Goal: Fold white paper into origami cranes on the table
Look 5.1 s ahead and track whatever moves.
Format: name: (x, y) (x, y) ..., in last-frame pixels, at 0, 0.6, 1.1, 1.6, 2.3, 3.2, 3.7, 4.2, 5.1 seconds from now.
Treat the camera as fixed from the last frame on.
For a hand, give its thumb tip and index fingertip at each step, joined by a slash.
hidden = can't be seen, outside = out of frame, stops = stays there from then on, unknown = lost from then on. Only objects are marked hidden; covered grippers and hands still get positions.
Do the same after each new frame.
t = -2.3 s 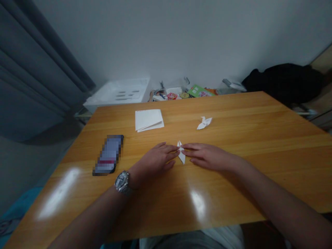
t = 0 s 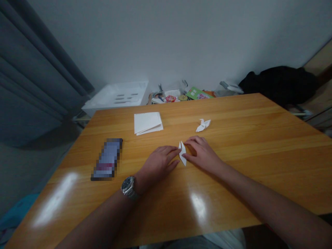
white origami paper crane: (183, 154) (182, 153) (182, 157) (184, 159) (187, 159) (187, 162) (188, 161) (187, 161) (184, 161)
left hand: (178, 161)/(181, 151) (177, 154)/(180, 150) (177, 152)/(177, 152) (179, 152)/(176, 154) (179, 152)/(178, 151) (182, 156)/(181, 155) (182, 156)/(181, 155) (182, 156)/(180, 153) (182, 154)/(178, 151)
right hand: (184, 154)/(183, 144) (184, 155)/(184, 148) (182, 158)/(183, 155) (181, 159)/(181, 156) (182, 157)/(182, 158) (184, 158)/(183, 160) (185, 157)/(183, 161) (184, 157)/(182, 160) (181, 156)/(183, 152)

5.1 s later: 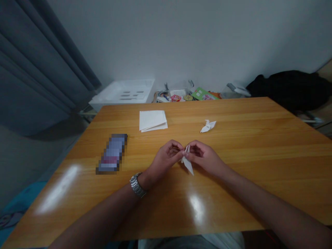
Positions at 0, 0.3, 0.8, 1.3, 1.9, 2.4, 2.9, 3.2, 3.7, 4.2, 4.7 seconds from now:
white origami paper crane: (187, 160) (187, 157) (185, 153) (187, 156) (187, 155) (186, 156) (187, 157) (186, 157) (188, 158) (185, 157) (185, 155)

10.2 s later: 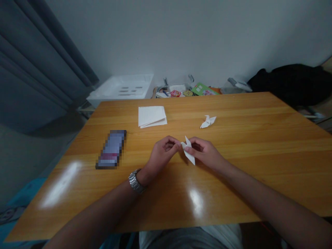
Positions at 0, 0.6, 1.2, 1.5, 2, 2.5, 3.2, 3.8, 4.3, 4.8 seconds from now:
white origami paper crane: (189, 151) (189, 151) (186, 148) (187, 146) (187, 146) (189, 150) (190, 152) (190, 153) (185, 144) (184, 146)

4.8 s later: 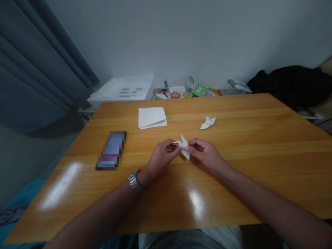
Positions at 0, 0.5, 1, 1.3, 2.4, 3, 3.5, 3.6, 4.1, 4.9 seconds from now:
left hand: (183, 149)/(180, 149) (184, 149)/(182, 149) (183, 148)/(180, 149) (179, 144)/(175, 147) (179, 144)/(181, 142) (179, 145)/(177, 147) (181, 146)/(179, 150) (180, 146)/(178, 150) (180, 145)/(177, 151) (178, 143)/(176, 150)
right hand: (186, 148)/(185, 148) (187, 146)/(187, 149) (186, 148)/(185, 146) (185, 148)/(187, 147) (188, 144)/(189, 145) (187, 145)/(187, 145) (188, 143)/(189, 149) stops

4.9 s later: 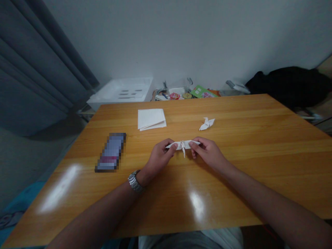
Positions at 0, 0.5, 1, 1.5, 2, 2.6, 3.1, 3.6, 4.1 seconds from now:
white origami paper crane: (183, 145) (183, 145) (183, 144) (183, 143) (183, 143) (184, 142) (183, 142) (185, 149) (185, 154)
left hand: (178, 144)/(176, 151) (177, 143)/(175, 151) (177, 143)/(175, 150) (176, 143)/(174, 150) (176, 143)/(174, 150) (177, 142)/(174, 148) (172, 139)/(170, 146) (175, 142)/(172, 150) (175, 142)/(173, 148)
right hand: (189, 143)/(191, 149) (190, 142)/(192, 148) (191, 142)/(192, 148) (191, 141)/(193, 148) (191, 141)/(194, 148) (192, 140)/(194, 147) (191, 141)/(192, 147) (191, 146)/(187, 140) (190, 149)/(188, 148)

